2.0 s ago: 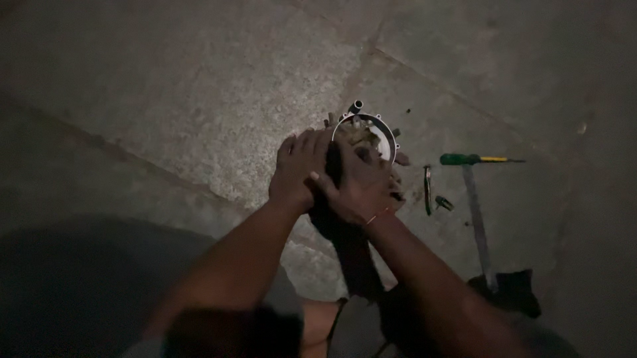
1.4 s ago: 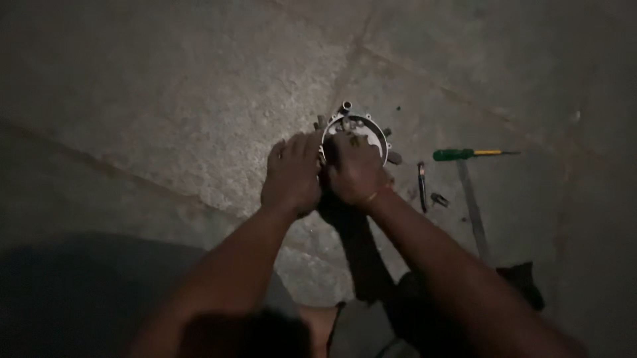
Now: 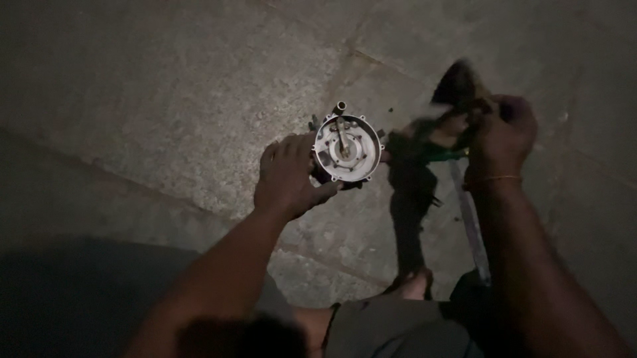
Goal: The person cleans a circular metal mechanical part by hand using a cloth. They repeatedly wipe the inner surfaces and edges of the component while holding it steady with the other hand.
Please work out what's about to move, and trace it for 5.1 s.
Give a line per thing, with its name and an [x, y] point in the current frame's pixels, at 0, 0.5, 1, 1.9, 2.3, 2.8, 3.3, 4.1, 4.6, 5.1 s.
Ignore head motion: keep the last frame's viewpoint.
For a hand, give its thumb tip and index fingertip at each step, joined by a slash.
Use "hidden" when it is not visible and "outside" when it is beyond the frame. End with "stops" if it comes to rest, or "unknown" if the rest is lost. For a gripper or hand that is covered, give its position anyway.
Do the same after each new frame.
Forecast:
brown cloth rag: [465, 107] [364, 149] [365, 156] [352, 169] [341, 166] [374, 231] [353, 269] [368, 229] [351, 258] [348, 261]
left hand: [338, 190]/[311, 134] [339, 191]/[310, 136] [315, 180]/[311, 133] [338, 188]/[309, 134] [330, 191]/[310, 137] [337, 191]/[313, 138] [334, 190]/[311, 136] [336, 190]/[308, 135] [326, 186]/[306, 143] [317, 179]/[309, 142]
right hand: [472, 110]/[475, 100] [343, 180]/[357, 150] [358, 163]/[358, 143] [344, 175]/[356, 170] [337, 184]/[343, 176] [374, 217]/[372, 207] [337, 171]/[345, 162] [355, 151]/[360, 140] [339, 156]/[340, 138] [315, 174]/[333, 144]

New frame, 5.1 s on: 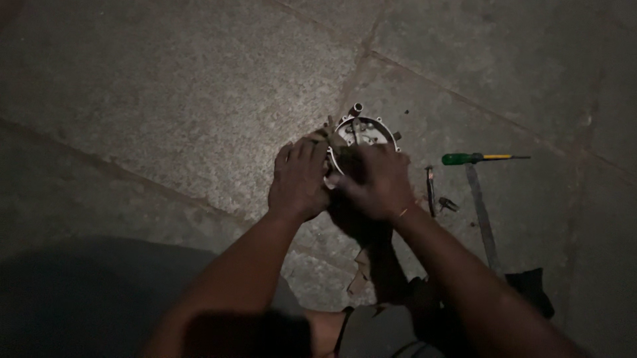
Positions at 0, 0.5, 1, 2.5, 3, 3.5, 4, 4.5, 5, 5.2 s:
brown cloth rag: [362, 265] [361, 270] [394, 185] [391, 188] [394, 192] [391, 192] [391, 185] [393, 192] [381, 224] [387, 220]
left hand: [332, 181]/[324, 143] [323, 186]/[324, 143] [327, 172]/[326, 136] [322, 179]/[319, 139] [329, 173]/[324, 135] [322, 173]/[321, 135] [319, 178]/[316, 138] [327, 177]/[327, 135] [315, 171]/[317, 139] [322, 172]/[321, 138]
right hand: [330, 176]/[349, 145] [322, 185]/[336, 154] [313, 185]/[344, 128] [301, 172]/[332, 127] [309, 187]/[333, 140] [308, 179]/[331, 129] [296, 172]/[326, 123] [325, 188]/[335, 144] [325, 171]/[325, 124] [333, 170]/[332, 128]

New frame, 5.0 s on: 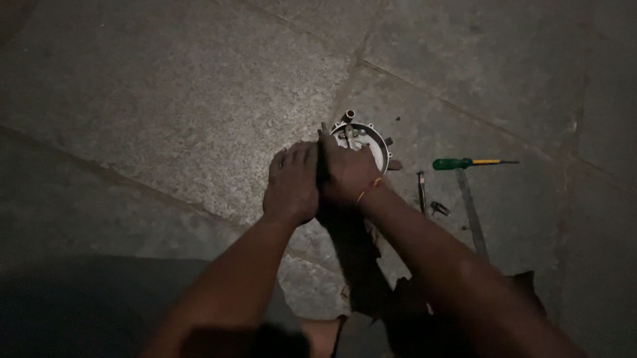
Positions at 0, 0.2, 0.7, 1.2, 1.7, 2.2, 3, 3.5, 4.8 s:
brown cloth rag: [374, 229] [380, 224] [378, 224] [383, 234] [373, 163] [371, 220] [360, 130] [373, 211] [358, 181]
left hand: [310, 177]/[311, 145] [316, 178]/[315, 144] [325, 182]/[316, 142] [344, 197]/[319, 142] [318, 174]/[318, 143] [309, 184]/[312, 143] [339, 194]/[318, 142] [346, 194]/[319, 140] [339, 196]/[320, 140]
right hand: [319, 176]/[319, 131] [327, 176]/[326, 134] [314, 154]/[318, 123] [393, 196]/[385, 179] [325, 166]/[328, 149] [320, 171]/[320, 125] [342, 145]/[341, 136] [389, 128]/[390, 117] [352, 129]/[356, 123]

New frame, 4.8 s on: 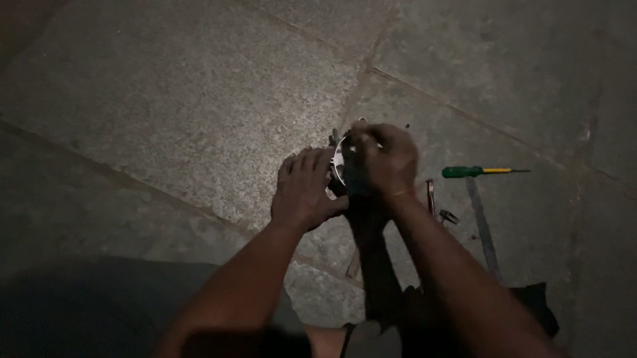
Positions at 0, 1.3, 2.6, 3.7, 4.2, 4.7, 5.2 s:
brown cloth rag: [366, 189] [349, 156] [353, 155] [352, 144] [350, 249] [368, 205] [350, 244]
left hand: [346, 204]/[329, 147] [334, 187]/[329, 151] [327, 180]/[328, 150] [336, 205]/[328, 152] [333, 194]/[328, 149] [354, 202]/[326, 149] [342, 204]/[328, 150]
right hand: [361, 137]/[365, 131] [337, 171]/[337, 154] [328, 172]/[335, 159] [334, 153]/[338, 142] [331, 178]/[332, 161] [399, 134]/[402, 126] [335, 166]/[340, 148]

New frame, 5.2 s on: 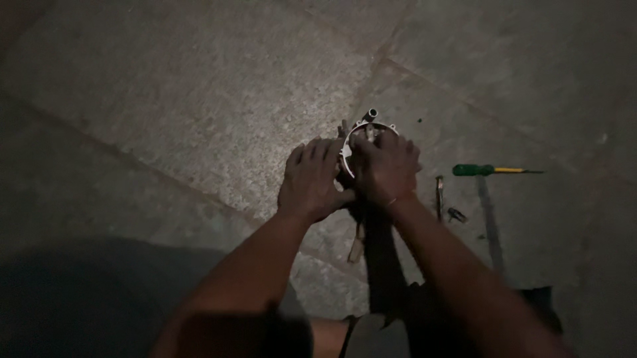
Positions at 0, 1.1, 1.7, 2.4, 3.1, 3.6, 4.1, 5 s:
circular metal housing: [374, 156] [375, 156] [375, 156] [375, 156] [377, 155] [377, 155] [379, 156] [381, 168]
brown cloth rag: [358, 237] [364, 222] [359, 214] [359, 214] [373, 208] [375, 209] [368, 236] [368, 236]
slim curved metal tool: [440, 199] [440, 199] [440, 199] [440, 199] [440, 199] [440, 199] [432, 196] [418, 191]
left hand: [351, 197]/[339, 141] [361, 196]/[338, 138] [364, 192]/[340, 136] [366, 183]/[337, 134] [334, 116]/[309, 103] [350, 115]/[337, 101] [356, 138]/[346, 114] [383, 155]/[368, 117]
right hand: [346, 158]/[352, 140] [368, 182]/[365, 170] [344, 231]/[344, 217] [341, 228]/[343, 220] [342, 230]/[346, 223] [350, 245]/[351, 231] [424, 187]/[434, 183] [417, 188]/[420, 183]

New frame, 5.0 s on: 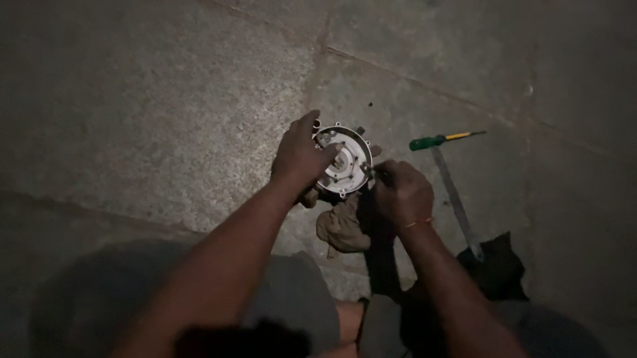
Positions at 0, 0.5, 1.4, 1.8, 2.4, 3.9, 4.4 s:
circular metal housing: [339, 161] [339, 166] [324, 120] [328, 119] [316, 120] [318, 118] [311, 126]
slim curved metal tool: [378, 175] [377, 165] [376, 164] [362, 155] [339, 154] [327, 164] [323, 161]
left hand: [338, 146]/[316, 111] [326, 144]/[320, 131] [329, 105]/[331, 79] [335, 109]/[340, 89] [311, 103]/[313, 75] [320, 102]/[317, 70] [309, 108]/[294, 58]
right hand: [376, 171]/[378, 167] [369, 162]/[376, 158] [374, 166]/[379, 161] [362, 156]/[364, 143] [335, 164]/[340, 154] [323, 161]/[327, 154] [325, 165]/[330, 156]

